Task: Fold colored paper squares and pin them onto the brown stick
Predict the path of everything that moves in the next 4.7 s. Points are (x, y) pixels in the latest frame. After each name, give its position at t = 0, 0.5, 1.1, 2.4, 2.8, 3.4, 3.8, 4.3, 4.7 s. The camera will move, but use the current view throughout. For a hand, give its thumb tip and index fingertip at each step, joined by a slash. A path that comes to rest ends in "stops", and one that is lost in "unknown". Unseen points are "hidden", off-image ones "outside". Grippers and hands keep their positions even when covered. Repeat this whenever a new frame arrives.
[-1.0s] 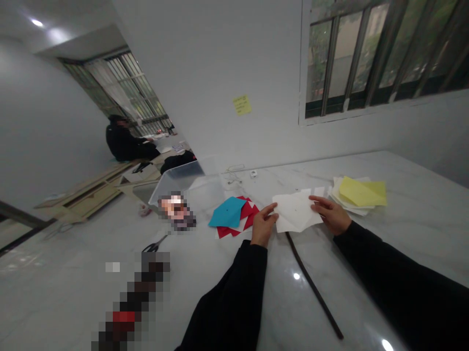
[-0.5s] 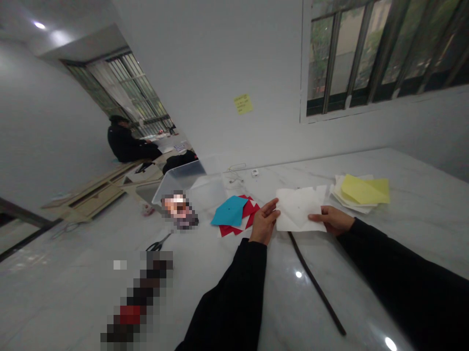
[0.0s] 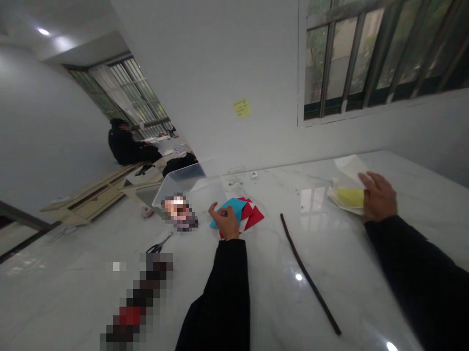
white paper square: (353, 173) (338, 190) stops
blue paper square: (232, 210) (232, 210) (232, 210) (236, 212) (260, 212) (300, 213) (299, 216) (300, 221) (300, 227)
left hand: (229, 207)/(218, 203) (197, 217)/(184, 217) (218, 206)/(211, 197) (238, 218)/(238, 209) unknown
right hand: (363, 191)/(356, 178) (341, 202)/(339, 195) (340, 203)/(339, 196) (341, 202)/(340, 195) (327, 199)/(326, 189) (304, 215)/(304, 217) (303, 217)/(302, 216) (304, 218)/(299, 218) (303, 222)/(299, 222)

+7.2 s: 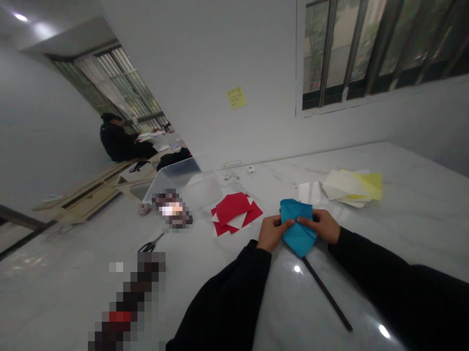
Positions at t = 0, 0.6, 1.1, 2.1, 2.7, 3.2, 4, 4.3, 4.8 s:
blue paper square: (298, 226) (294, 226) (288, 220) (298, 233) (304, 208) (298, 213) (283, 208) (285, 210) (284, 213)
left hand: (295, 220)/(295, 220) (296, 218)/(294, 221) (290, 214)/(288, 217) (301, 227)/(300, 226) (293, 228)/(299, 215) (298, 220)/(281, 197) (286, 212)/(283, 209) stops
right hand: (297, 219)/(294, 217) (298, 213)/(297, 218) (297, 221)/(301, 231) (299, 226)/(301, 230) (305, 205)/(303, 205) (299, 215)/(296, 215) (295, 222)/(298, 230) (295, 222)/(301, 231) (294, 229)/(303, 236)

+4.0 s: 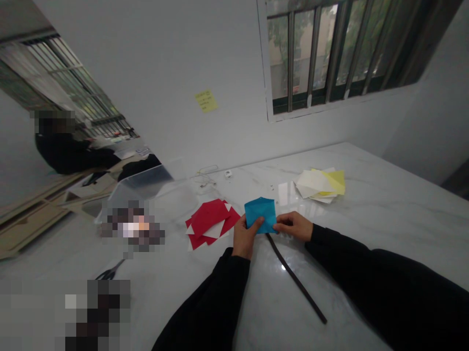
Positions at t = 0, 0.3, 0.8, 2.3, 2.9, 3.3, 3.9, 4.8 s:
blue paper square: (261, 214) (262, 216) (262, 219) (262, 218) (266, 220) (265, 220) (273, 219) (277, 220)
left hand: (263, 218)/(260, 215) (264, 220)/(260, 215) (262, 219)/(259, 217) (262, 219)/(260, 218) (267, 221)/(264, 220) (265, 221)/(263, 219) (274, 227)/(272, 220) (277, 229)/(275, 226)
right hand: (273, 227)/(276, 234) (273, 228)/(279, 235) (272, 234)/(281, 240) (273, 236)/(283, 241) (273, 236)/(279, 242) (273, 235)/(278, 241) (275, 225)/(273, 227) (276, 224)/(276, 226)

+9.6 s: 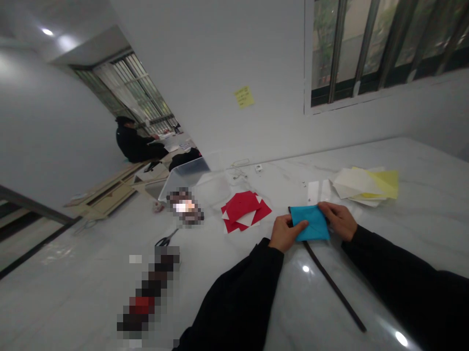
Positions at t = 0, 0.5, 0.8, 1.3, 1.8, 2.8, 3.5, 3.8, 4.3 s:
blue paper square: (309, 223) (294, 212) (294, 211) (288, 206) (292, 211) (294, 213) (296, 213) (291, 210) (300, 213)
left hand: (310, 222)/(307, 223) (294, 211)/(294, 214) (294, 210)/(293, 213) (287, 207)/(287, 209) (290, 210)/(290, 212) (293, 212)/(293, 214) (295, 211)/(293, 213) (291, 209)/(289, 210) (301, 213)/(301, 212)
right hand: (317, 205)/(319, 218) (308, 216)/(311, 230) (307, 215)/(311, 227) (311, 198)/(311, 194) (309, 199)/(309, 198) (322, 211)/(324, 213) (324, 208)/(324, 209) (316, 208)/(313, 208) (309, 215)/(307, 215)

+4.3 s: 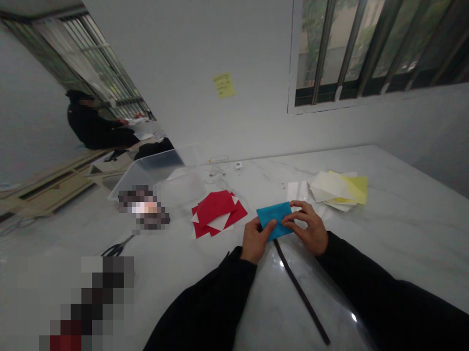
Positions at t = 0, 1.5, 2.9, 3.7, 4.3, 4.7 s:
blue paper square: (276, 220) (280, 224) (291, 221) (296, 224) (296, 224) (290, 225)
brown stick: (298, 287) (298, 287) (265, 221) (260, 253) (260, 254) (254, 265)
left hand: (277, 220)/(277, 218) (282, 226)/(280, 222) (270, 223)/(269, 210) (282, 228)/(284, 219) (283, 230)/(284, 221) (282, 233)/(285, 226)
right hand: (285, 222)/(283, 222) (283, 226)/(287, 225) (292, 220)/(292, 219) (296, 220)/(292, 221) (295, 222)/(293, 222) (293, 225)/(288, 215)

